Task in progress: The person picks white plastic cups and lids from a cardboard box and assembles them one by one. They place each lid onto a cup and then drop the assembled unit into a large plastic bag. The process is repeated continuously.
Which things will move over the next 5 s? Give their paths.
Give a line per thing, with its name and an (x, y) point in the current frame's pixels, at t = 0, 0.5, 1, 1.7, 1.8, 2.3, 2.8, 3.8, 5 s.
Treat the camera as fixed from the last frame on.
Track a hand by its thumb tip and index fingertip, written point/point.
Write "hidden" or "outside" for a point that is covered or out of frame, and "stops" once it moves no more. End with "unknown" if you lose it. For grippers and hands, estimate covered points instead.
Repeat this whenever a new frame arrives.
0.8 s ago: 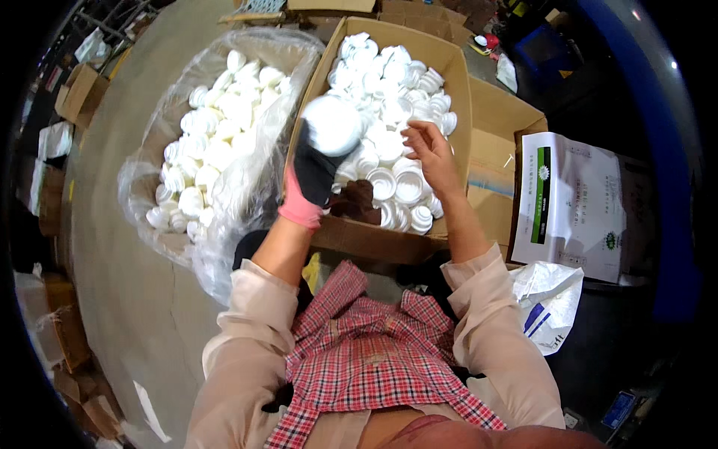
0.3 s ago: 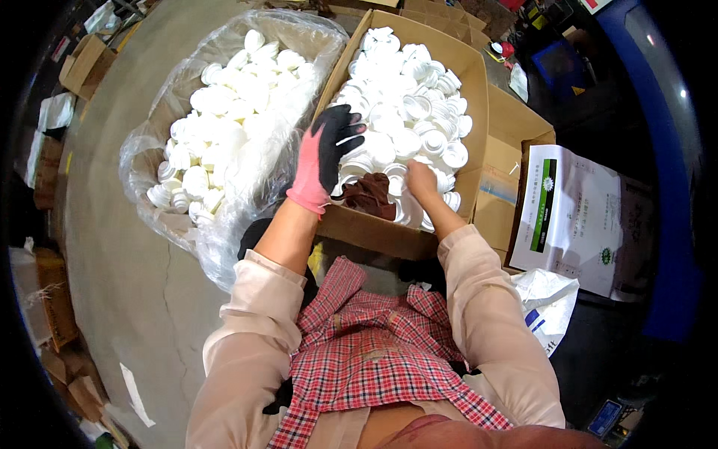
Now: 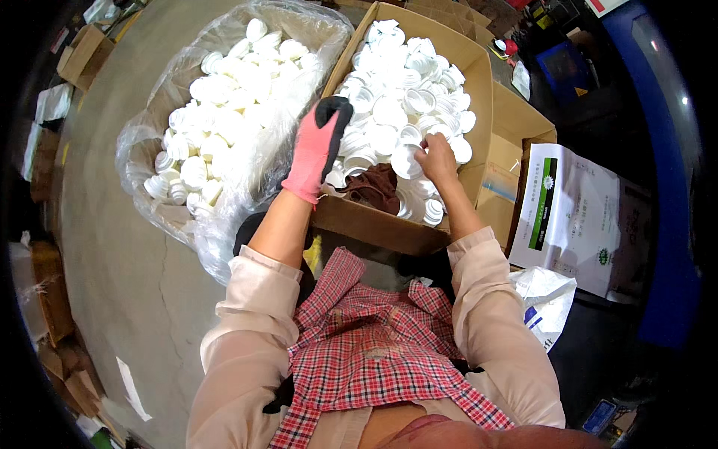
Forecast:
white plastic cup: hidden hidden (364, 151) (394, 137) (395, 136) (394, 137) (392, 134) (422, 145) hidden
white ridged plastic lid: (408, 162) (401, 167) (388, 175) (449, 133) (453, 134) (419, 141) (413, 139) (441, 147) hidden
left hand: (344, 108)/(349, 107) (336, 97)/(347, 94) (379, 137)/(378, 100) (362, 103)/(403, 107) (375, 114)/(404, 108) (424, 161)/(411, 105) (414, 152)/(410, 100) (417, 155)/(405, 138) (360, 127)/(363, 125)
right hand: (419, 149)/(425, 145) (330, 171)/(327, 176) (397, 172)/(373, 144) (436, 158)/(450, 115) (435, 164)/(455, 114) (407, 169)/(432, 118) (401, 167)/(429, 118) (470, 118)/(444, 128) (450, 201)/(452, 202)

